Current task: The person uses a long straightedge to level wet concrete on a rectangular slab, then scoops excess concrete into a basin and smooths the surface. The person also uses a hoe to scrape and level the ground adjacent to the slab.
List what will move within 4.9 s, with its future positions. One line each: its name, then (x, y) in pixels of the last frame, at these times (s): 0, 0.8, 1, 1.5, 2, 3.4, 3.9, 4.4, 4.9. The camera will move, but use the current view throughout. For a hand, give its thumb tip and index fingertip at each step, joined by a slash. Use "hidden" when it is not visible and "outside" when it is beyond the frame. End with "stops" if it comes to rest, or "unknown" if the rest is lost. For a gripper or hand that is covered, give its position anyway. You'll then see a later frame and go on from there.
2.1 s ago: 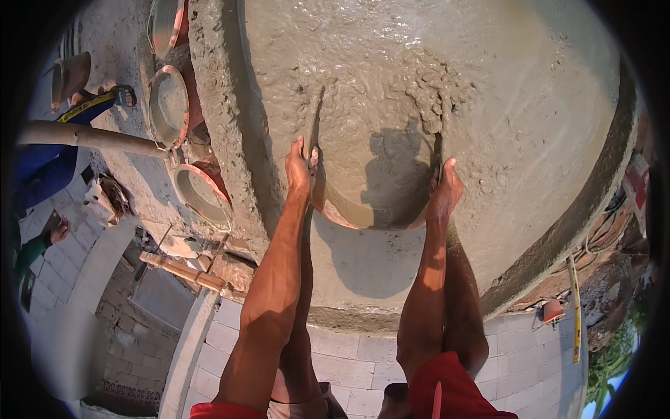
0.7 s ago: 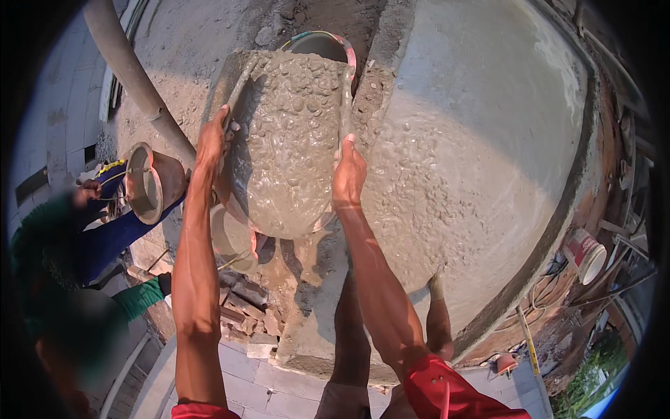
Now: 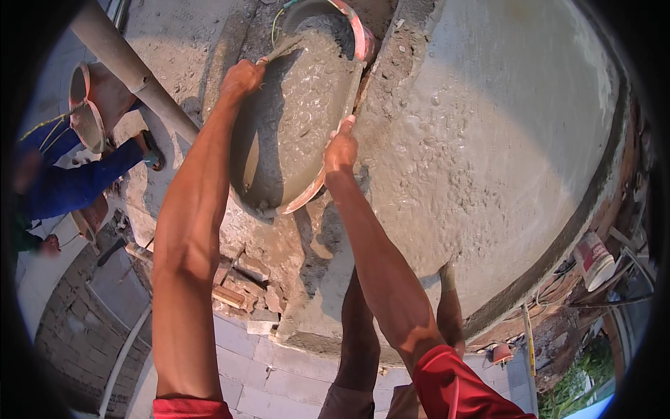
cut-open plastic bucket scoop: (293, 128) (303, 119) (337, 131) (478, 264) (462, 293) (364, 335) (407, 313) (427, 292) (361, 320)
left hand: (265, 60)/(251, 75) (237, 75)/(245, 92) (254, 83)/(266, 101) (454, 186)/(450, 198) (412, 237)/(415, 244) (362, 321)/(350, 330) (396, 275)/(388, 286) (404, 268)/(397, 273) (390, 309)/(371, 308)
right hand: (350, 118)/(327, 136) (387, 136)/(363, 149) (440, 174)/(411, 183) (525, 253)/(514, 267) (522, 273)/(512, 279) (382, 342)/(374, 349) (445, 308)/(437, 311) (469, 293)/(455, 296) (366, 334)/(361, 333)

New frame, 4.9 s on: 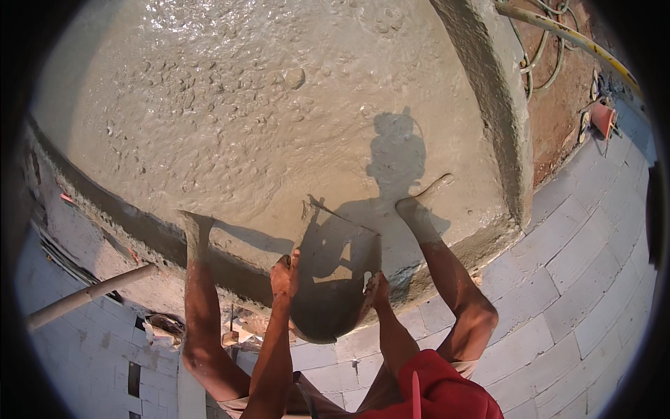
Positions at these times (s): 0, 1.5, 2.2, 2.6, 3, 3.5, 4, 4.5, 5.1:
cut-open plastic bucket scoop: (333, 272) (344, 279) (271, 203) (242, 216) stops
left hand: (297, 251)/(291, 263) (292, 290)/(305, 298) (191, 196)/(214, 202) (142, 201)/(154, 197) (128, 343)/(133, 336) (253, 381)/(259, 377) unknown
right hand: (382, 272)/(373, 275) (383, 241)/(383, 254) (323, 129)/(317, 145) (345, 251)/(337, 253) outside/(285, 415) (426, 385)/(434, 361) outside (442, 411)/(445, 401) (403, 418)/(408, 413)

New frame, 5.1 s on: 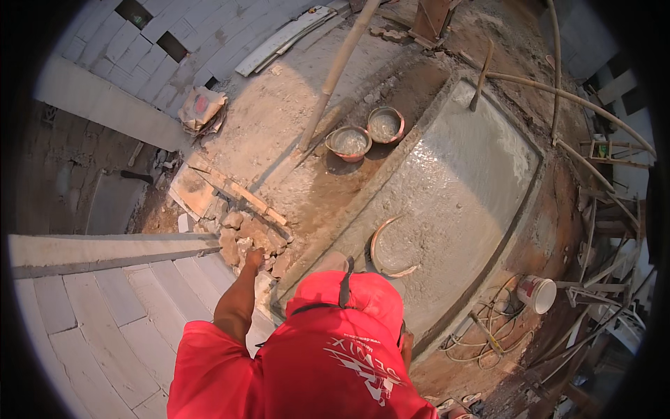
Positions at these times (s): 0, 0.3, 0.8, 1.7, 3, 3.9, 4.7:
red cement-stained bucket: (386, 126) (386, 126) (386, 126) (386, 126) (384, 126) (377, 126) (260, 124)
red cement-stained bucket: (350, 144) (350, 144) (350, 144) (350, 144) (350, 142) (324, 138) (229, 139)
left hand: (264, 248)/(266, 253) (297, 221)/(299, 224) (282, 231)/(285, 235) (282, 123)/(286, 129) (337, 134)/(340, 139) (315, 132)/(317, 140) (214, 140)/(217, 143)
right hand: (404, 326)/(399, 330) (440, 297)/(436, 302) (414, 282)/(410, 286) (391, 179)/(395, 183) (385, 114)/(388, 113) (383, 134)/(384, 130) (255, 129)/(264, 129)

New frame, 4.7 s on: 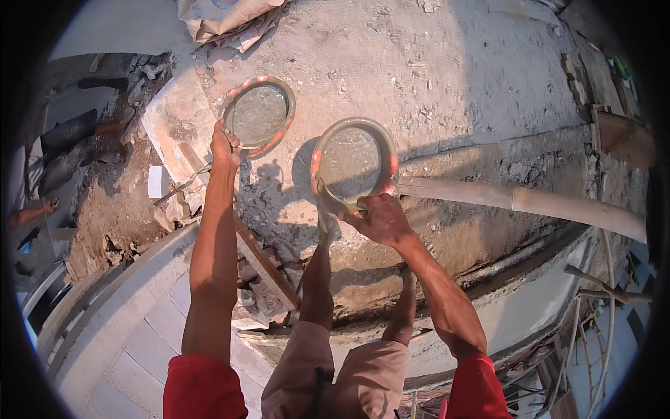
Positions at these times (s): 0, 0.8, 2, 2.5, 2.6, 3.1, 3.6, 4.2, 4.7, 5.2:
red cement-stained bucket: (354, 164) (322, 105) (322, 105) (322, 105) hidden hidden hidden hidden hidden hidden
red cement-stained bucket: (259, 115) (247, 108) (247, 108) hidden hidden hidden hidden hidden hidden hidden
wooden-handled hoe: (595, 282) (595, 282) (595, 282) (595, 282) (595, 282) (595, 282) (582, 270) (546, 274) (553, 215) (567, 216)
left hand: (220, 117)/(226, 126) (226, 143)/(231, 149) (418, 316)/(409, 304) (528, 256)/(519, 250) (577, 247)/(569, 241) (632, 319)/(636, 309) (609, 290)/(611, 282) (555, 275)/(553, 266) (575, 266)/(575, 256) (568, 268)/(571, 256)
right hand: (339, 214)/(359, 205) (299, 159)/(309, 137) (401, 375)/(395, 375) (482, 343)/(478, 339) (497, 335)/(492, 332) (543, 303)/(539, 302) (574, 280)/(574, 266) (582, 273)/(580, 275) (576, 284)/(564, 280) (546, 293)/(528, 285)

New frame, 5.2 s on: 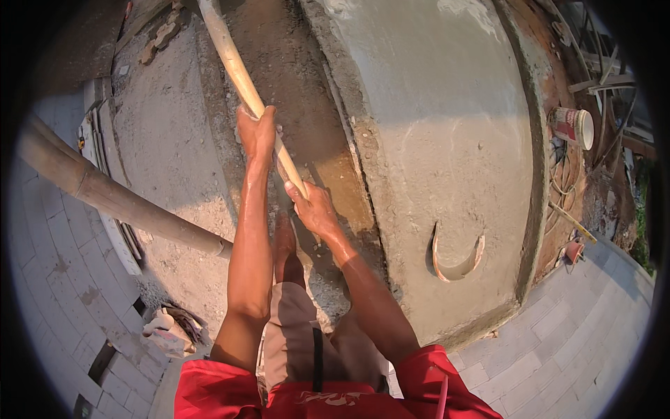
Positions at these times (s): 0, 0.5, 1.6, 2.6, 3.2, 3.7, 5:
wooden-handled hoe: (243, 84) (320, 221) (307, 176) (344, 255) (327, 229) (319, 281) (339, 286)
left hand: (270, 110)/(256, 108) (345, 265)/(336, 252) (326, 212)/(313, 209) (355, 274)/(353, 275) (342, 254)/(336, 251) (331, 313)/(324, 306) (341, 310)/(335, 305)
right hand: (290, 187)/(298, 202) (345, 311)/(348, 308) (341, 283)/(345, 287) (357, 337)/(358, 343) (351, 318)/(357, 312) (333, 363)/(340, 360) (332, 355)/(327, 361)

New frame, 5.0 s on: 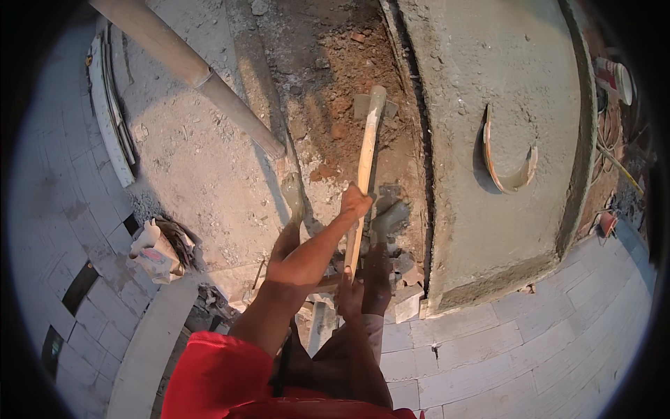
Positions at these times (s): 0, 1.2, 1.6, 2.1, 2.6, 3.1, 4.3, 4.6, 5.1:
wooden-handled hoe: (364, 173) (332, 138) (314, 170) outside (374, 55) (376, 14) (343, 119) (340, 105) (354, 109)
left hand: (366, 195)/(357, 189) (349, 158)/(348, 161) (330, 201)/(324, 197) (371, 1)/(348, 4) (401, 87)/(385, 94) (403, 31)/(391, 37) (381, 172)/(363, 169) (379, 147)/(372, 151) (353, 221)/(352, 215)
right hand: (346, 261)/(338, 274) (332, 236)/(343, 251) (307, 279)/(318, 288) (372, 22)/(373, 45) (399, 134)/(400, 162) (409, 53)/(408, 78) (391, 218)/(389, 231) (395, 199)/(406, 216) (388, 172)/(400, 178)

